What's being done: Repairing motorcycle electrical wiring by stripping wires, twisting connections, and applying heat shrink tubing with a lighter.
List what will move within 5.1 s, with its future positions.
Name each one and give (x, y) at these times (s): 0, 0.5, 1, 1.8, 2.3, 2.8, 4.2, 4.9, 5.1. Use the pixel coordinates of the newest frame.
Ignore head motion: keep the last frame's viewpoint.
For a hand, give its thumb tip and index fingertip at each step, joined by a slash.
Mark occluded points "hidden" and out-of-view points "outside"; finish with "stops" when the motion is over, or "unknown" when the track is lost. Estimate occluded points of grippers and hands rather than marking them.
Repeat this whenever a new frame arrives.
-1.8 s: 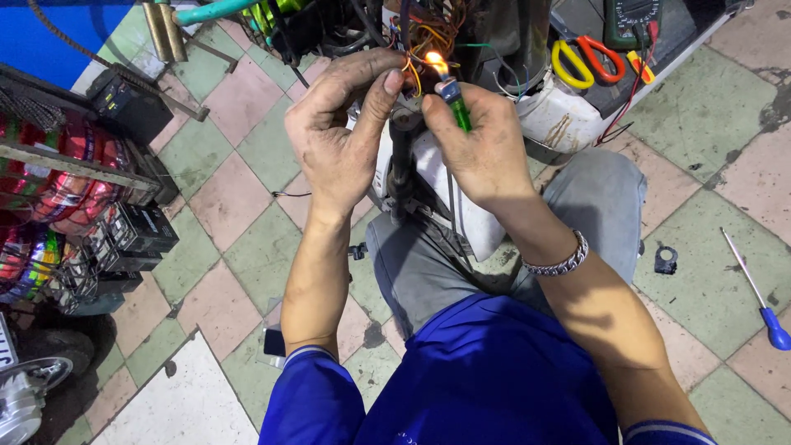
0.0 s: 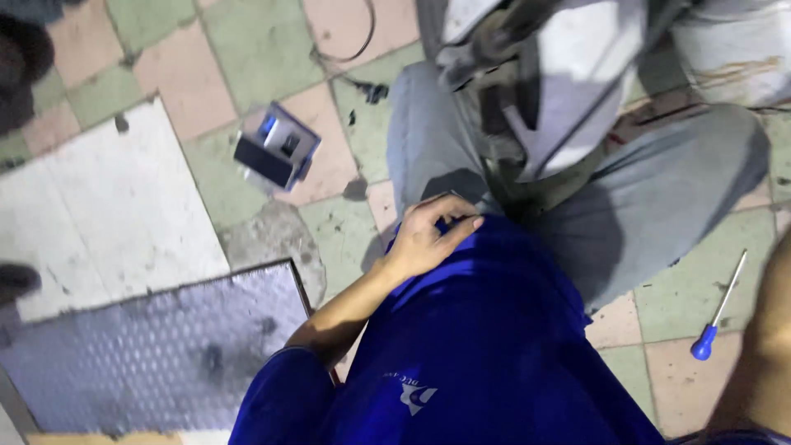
small black heat shrink tube: hidden hidden hidden (279, 50) (650, 101) (747, 155) (773, 117) outside outside
left hand: (483, 218)/(477, 209) (261, 125)/(265, 129) (282, 114)/(278, 111) (293, 50)/(289, 35) (650, 107)/(641, 72) (740, 157)/(747, 122) (745, 134)/outside outside outside

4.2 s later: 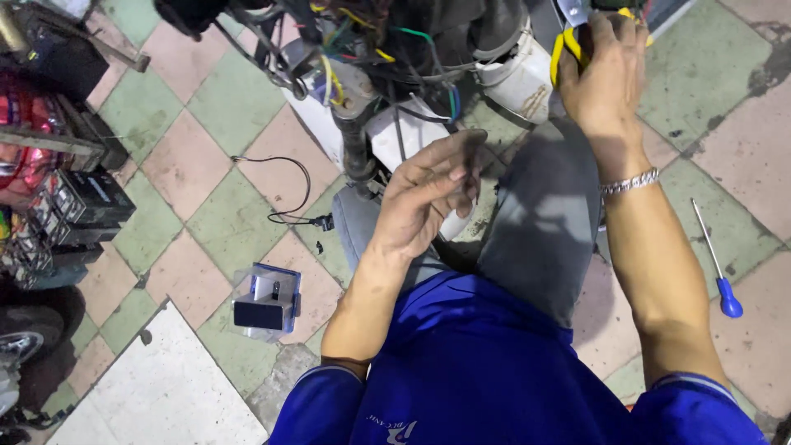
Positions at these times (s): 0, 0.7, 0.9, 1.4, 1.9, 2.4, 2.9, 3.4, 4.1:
black cable with blue and white leads: (423, 114) (419, 142) (415, 147) (404, 151) (401, 141) (400, 151) (401, 152) (391, 160) hidden
small black heat shrink tube: (471, 163) (403, 141) (396, 147) (395, 156) (382, 156) (370, 156) (374, 156) (365, 166) (271, 130)
left hand: (461, 180)/(471, 144) (395, 154)/(373, 130) (386, 157)/(369, 130) (395, 169)/(378, 152) (279, 176)/(297, 162) (358, 161)/(331, 150) (364, 165)/(337, 158) (345, 171)/(330, 158) (270, 140)/(250, 123)
right hand: (570, 55)/(590, 17) (436, 151)/(442, 139) (428, 160)/(433, 144) (414, 161)/(425, 153) (428, 158)/(438, 143) (422, 160)/(422, 152) (418, 163)/(419, 155) (404, 162)/(403, 157) (335, 92)/(307, 88)

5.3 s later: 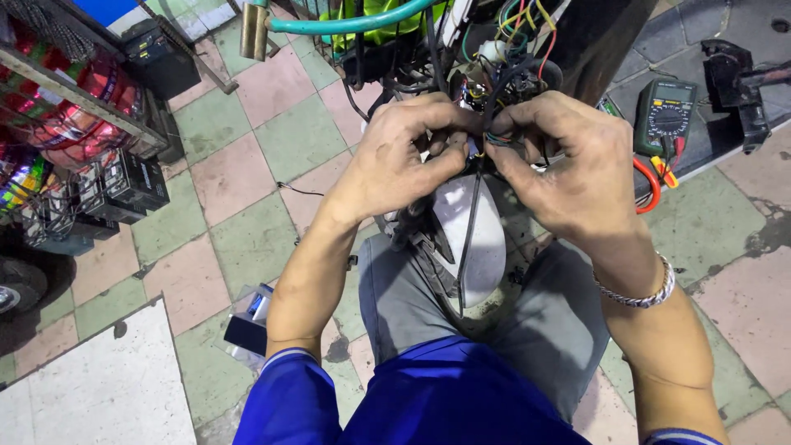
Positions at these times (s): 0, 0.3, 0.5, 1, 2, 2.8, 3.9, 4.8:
yellow wire with blue connector: (477, 145) (480, 144) (483, 144) (487, 146) (464, 129) (479, 133) (471, 131) (468, 134)
left hand: (467, 144)/(481, 131) (465, 145)/(482, 138) (470, 146)/(487, 140) (469, 148)/(488, 145) (448, 127)/(450, 114) (429, 131)/(437, 116) (437, 133)/(443, 116) (430, 136)/(437, 123)
right hand: (487, 139)/(497, 132) (485, 136)/(494, 127) (484, 137)/(495, 127) (485, 139)/(496, 129) (469, 127)/(474, 126) (491, 127)/(495, 123) (485, 127)/(487, 124) (481, 130)/(484, 128)

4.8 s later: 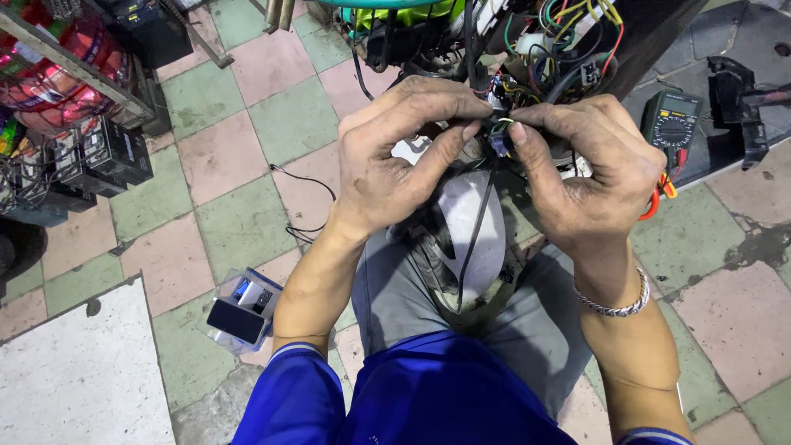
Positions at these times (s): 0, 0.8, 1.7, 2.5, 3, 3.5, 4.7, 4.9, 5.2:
yellow wire with blue connector: (503, 124) (500, 120) (514, 126) (506, 126) (513, 126) (513, 129) (548, 135) hidden hidden
left hand: (472, 121)/(481, 108) (466, 124)/(477, 109) (485, 128)/(494, 108) (492, 134)/(488, 109) (472, 129)/(471, 110) (498, 128)/(498, 123) (528, 153)/(528, 139) (542, 169)/(545, 154) (531, 163)/(567, 153)
right hand: (518, 120)/(520, 119) (515, 120)/(519, 120) (519, 131)/(524, 97) (509, 122)/(516, 121) (532, 118)/(539, 121) (528, 123)/(523, 123) (660, 148)/(671, 119) (597, 187)/(600, 173) (578, 182)/(580, 179)

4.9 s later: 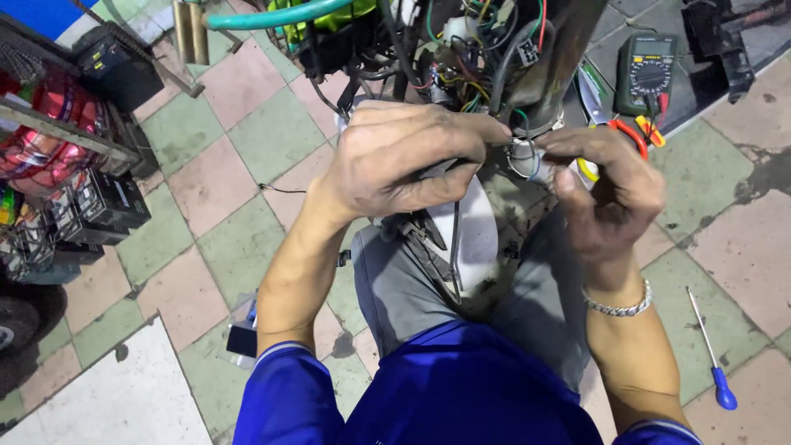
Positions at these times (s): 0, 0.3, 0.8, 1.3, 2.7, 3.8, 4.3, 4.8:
yellow wire with blue connector: hidden hidden hidden hidden (487, 102) (526, 114) hidden hidden
black cable with blue and white leads: (522, 153) (530, 149) (515, 141) (508, 135) (491, 129) (522, 137) stops
left hand: (476, 170)/(481, 151) (459, 169)/(505, 145) (506, 138)/(515, 116) (507, 128)/(514, 100) (475, 135)/(484, 112) (519, 134)/(521, 111) (522, 132)/(522, 101) (521, 128)/(523, 103)
right hand: (555, 167)/(559, 150) (537, 164)/(540, 160) (541, 128)/(546, 123) (516, 127)/(522, 124) (496, 123)/(499, 112) (526, 122)/(537, 115) (531, 122)/(547, 117) (529, 117)/(537, 121)

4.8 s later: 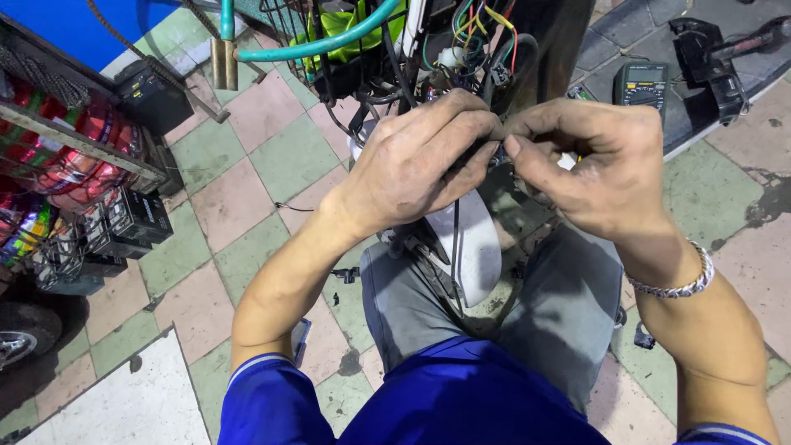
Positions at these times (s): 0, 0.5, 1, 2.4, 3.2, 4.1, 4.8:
yellow wire with blue connector: hidden hidden (482, 134) (469, 133) (450, 135) (443, 152) (436, 149)
black cable with blue and white leads: (498, 155) (494, 162) (491, 160) (464, 175) (453, 176) (446, 184) (443, 186)
left hand: (491, 144)/(492, 123) (490, 150)/(489, 138) (466, 185)/(484, 165) (460, 168)/(454, 146) (433, 164)/(435, 153) (426, 180)/(424, 160) (418, 186)/(425, 167)
right hand: (503, 136)/(511, 140) (502, 147)/(506, 143) (502, 165)/(500, 142) (470, 169)/(502, 144) (459, 158)/(464, 157) (454, 171)/(458, 167) (449, 169)/(452, 161)

